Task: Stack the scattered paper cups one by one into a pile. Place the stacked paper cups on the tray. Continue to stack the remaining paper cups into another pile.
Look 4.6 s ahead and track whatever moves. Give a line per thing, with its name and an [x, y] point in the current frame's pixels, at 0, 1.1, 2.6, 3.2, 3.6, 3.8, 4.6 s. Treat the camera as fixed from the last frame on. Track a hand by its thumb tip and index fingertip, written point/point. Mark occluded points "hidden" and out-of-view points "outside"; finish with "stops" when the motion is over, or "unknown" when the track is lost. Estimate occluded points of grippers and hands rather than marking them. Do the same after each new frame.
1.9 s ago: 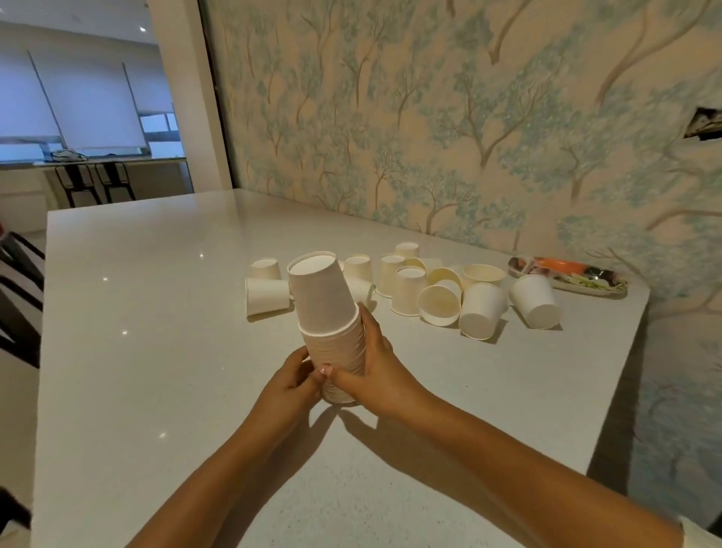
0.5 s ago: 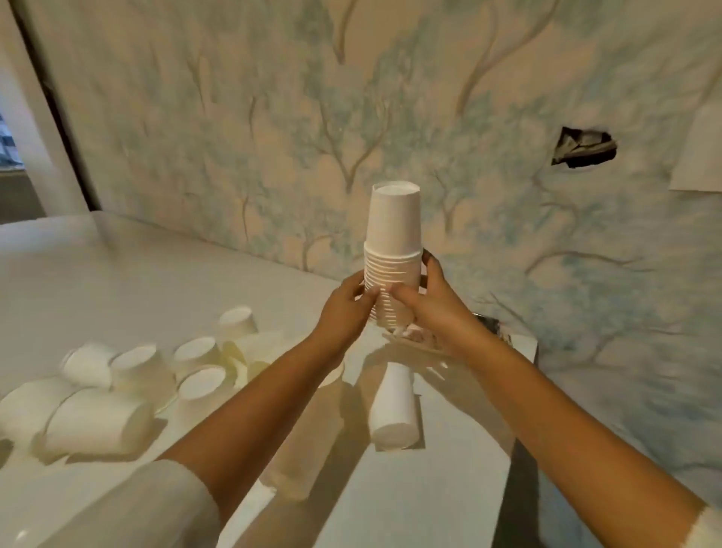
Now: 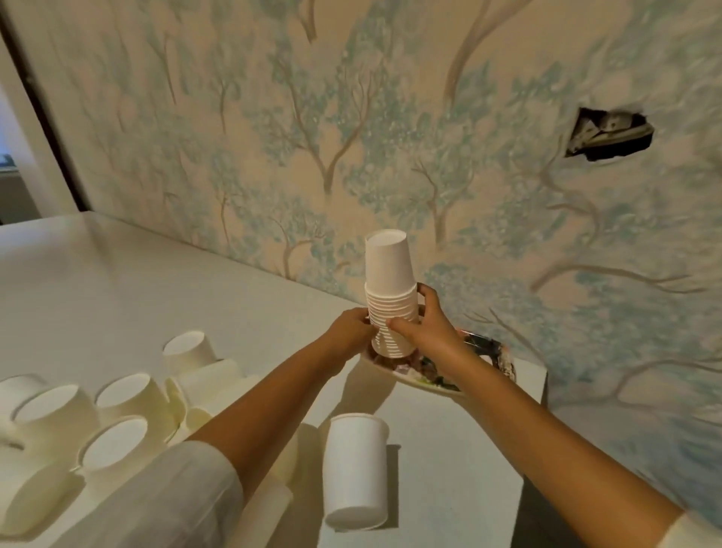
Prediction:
white paper cup: [357, 471] [357, 471] outside outside outside outside hidden
white paper cup: [259, 514] [259, 514] [244, 500] [230, 521] outside outside outside
left hand: [379, 333]/[387, 325] [302, 343]/[310, 327] outside outside outside outside outside
right hand: [384, 316]/[413, 281] [319, 513]/[323, 387] outside/[243, 493] [186, 537]/[219, 487] outside unknown

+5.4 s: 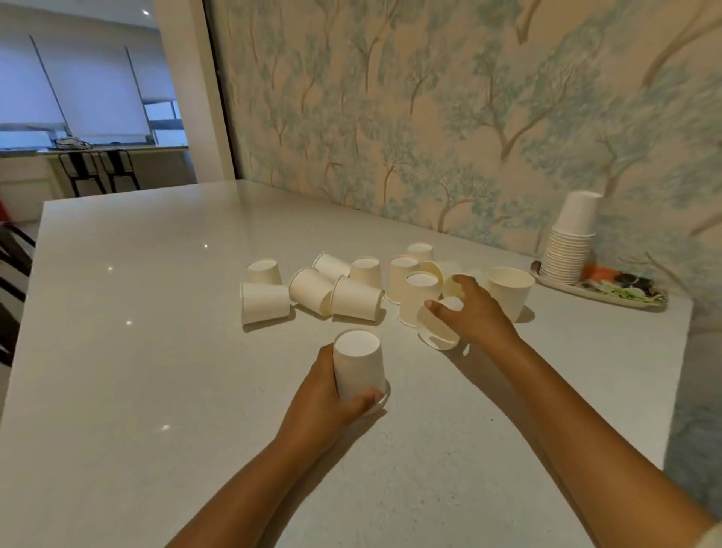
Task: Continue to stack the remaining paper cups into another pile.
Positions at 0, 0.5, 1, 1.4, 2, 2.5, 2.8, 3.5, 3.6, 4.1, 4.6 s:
white paper cup: [441, 323] [452, 337] [441, 340] [390, 300] [363, 363] [361, 361] [360, 366] hidden hidden hidden hidden
white paper cup: [420, 297] [420, 297] [420, 297] [419, 295] [418, 292] [417, 290] [377, 304] [315, 343] stops
white paper cup: [357, 298] [357, 298] [357, 298] [357, 298] [357, 298] [357, 298] [357, 298] [354, 300] [356, 301] [342, 316] [349, 307]
left hand: [383, 386]/[349, 338] [383, 387]/[350, 337] [384, 387]/[350, 339] [387, 384]/[352, 338] [383, 388]/[355, 343] [384, 387]/[354, 344] [382, 386]/[341, 331] [338, 366]/[300, 333] stops
right hand: [426, 297]/[453, 275] [434, 286]/[442, 305] [413, 323]/[422, 294] [379, 290]/[408, 257] [389, 287]/[376, 289] [412, 276]/[431, 263] [381, 291]/[383, 265] [357, 323]/[376, 274] [358, 323]/[374, 277] [337, 310]/[351, 278] [352, 320]/[359, 292]

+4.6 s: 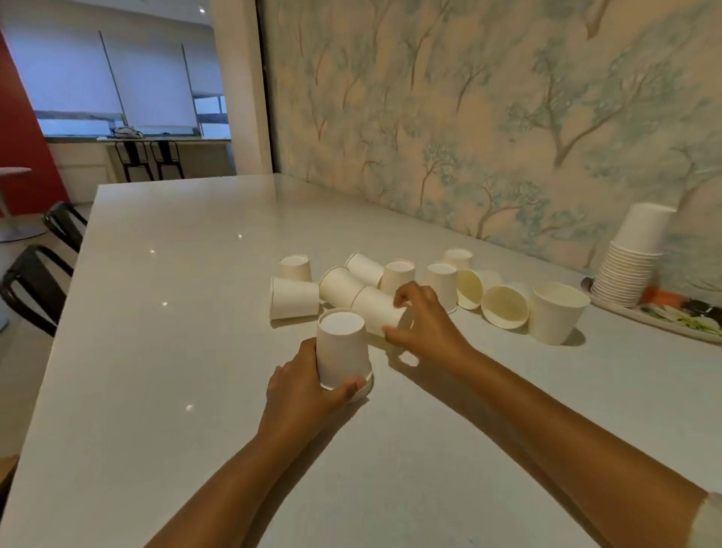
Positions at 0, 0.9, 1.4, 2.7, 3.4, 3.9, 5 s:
white paper cup: [380, 312] [361, 329] [356, 349] [355, 351] [355, 365] hidden hidden
white paper cup: [556, 313] [556, 313] [556, 313] [380, 288] [357, 299] [354, 341] [357, 344]
white paper cup: [507, 305] [507, 305] [507, 305] [507, 305] [507, 305] [507, 305] [413, 289]
left hand: [368, 374]/[327, 338] [374, 382]/[333, 328] [374, 381]/[341, 342] stops
right hand: [382, 326]/[392, 297] [352, 315]/[345, 273] [463, 265]/[462, 257] [389, 269]/[402, 264] [351, 311]/[373, 267] [420, 280]/[438, 262] [405, 281]/[424, 256]

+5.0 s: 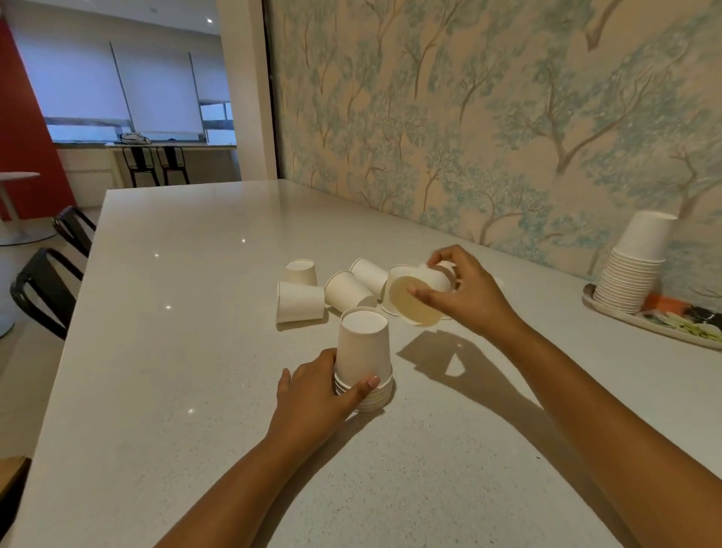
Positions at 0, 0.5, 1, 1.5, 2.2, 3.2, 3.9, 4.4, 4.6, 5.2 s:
white paper cup: [419, 294] [341, 341] [256, 329] [250, 319] [252, 322] hidden hidden hidden hidden hidden
white paper cup: [301, 303] [301, 303] [301, 303] [294, 301] [294, 243] [270, 325] [270, 326] hidden hidden hidden
white paper cup: [349, 293] [349, 293] [349, 293] [349, 293] [349, 293] [349, 293] [311, 255] [258, 298] [264, 319] [266, 320]
left hand: [374, 373]/[347, 344] [368, 353]/[321, 319] [300, 350]/[263, 334] [293, 361]/[263, 334] [288, 347]/[247, 323] [298, 356]/[261, 327] [296, 355]/[259, 327] [300, 352]/[250, 320] [298, 354]/[254, 323] [296, 354]/[259, 324]
right hand: [410, 286]/[429, 262] [352, 339]/[333, 297] [318, 300]/[320, 279] [288, 321]/[291, 275] [296, 236]/[312, 215] [313, 275]/[330, 248] [310, 245]/[324, 216] [253, 289]/[258, 267] [254, 291]/[260, 283] [389, 280]/[397, 260]

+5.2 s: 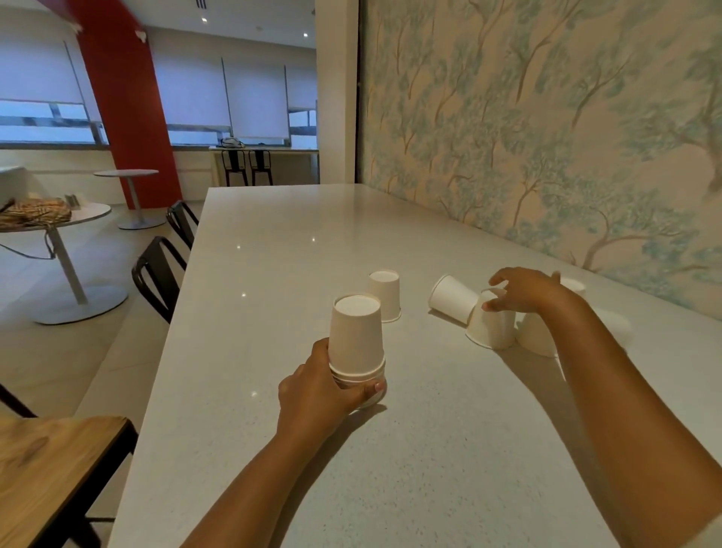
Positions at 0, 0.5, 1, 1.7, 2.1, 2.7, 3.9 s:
white paper cup: [492, 319] [390, 274] [355, 331] [357, 330] [356, 328] hidden hidden
white paper cup: [453, 298] [453, 298] [454, 291] [455, 284] [402, 253] [356, 307] [355, 326]
white paper cup: [385, 296] [385, 296] [385, 296] [385, 296] [385, 296] hidden [411, 287]
right hand: [482, 303]/[491, 281] [394, 245]/[397, 220] [353, 276]/[346, 289] [444, 298]/[476, 275] [415, 241]/[408, 228] [339, 278]/[346, 276] [416, 275]/[428, 268]

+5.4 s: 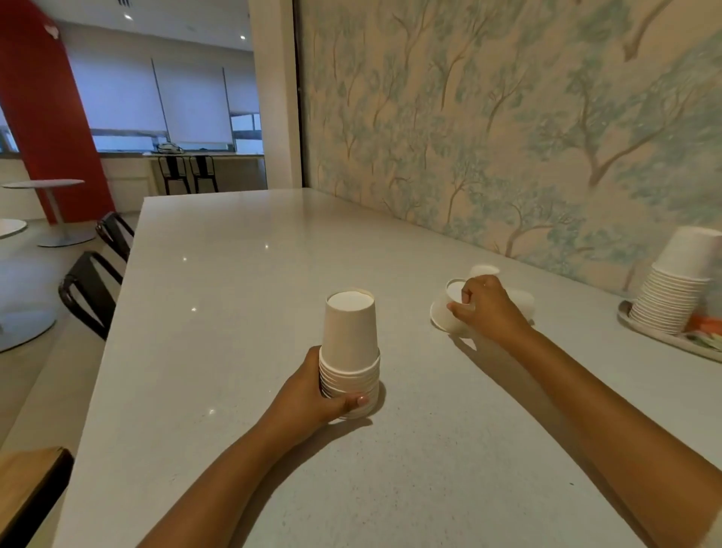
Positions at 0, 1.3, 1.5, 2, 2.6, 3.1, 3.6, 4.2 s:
white paper cup: [451, 307] [357, 326] [357, 326] [356, 327] [358, 332] [283, 333] [276, 333] [289, 322]
white paper cup: [520, 305] hidden hidden [422, 317] [284, 313] [179, 326] [211, 317] [344, 239]
left hand: [374, 395]/[345, 341] [371, 395]/[351, 343] [371, 394]/[352, 342] [371, 394]/[350, 341] [384, 401]/[360, 338] [295, 404]/[291, 345] [285, 400]/[290, 344] [305, 389]/[289, 338]
right hand: [450, 304]/[465, 305] [473, 297]/[509, 269] [476, 316]/[515, 301] [430, 276]/[440, 250] [303, 329]/[289, 284] [212, 321]/[193, 289] [221, 303]/[219, 296] [366, 210]/[363, 208]

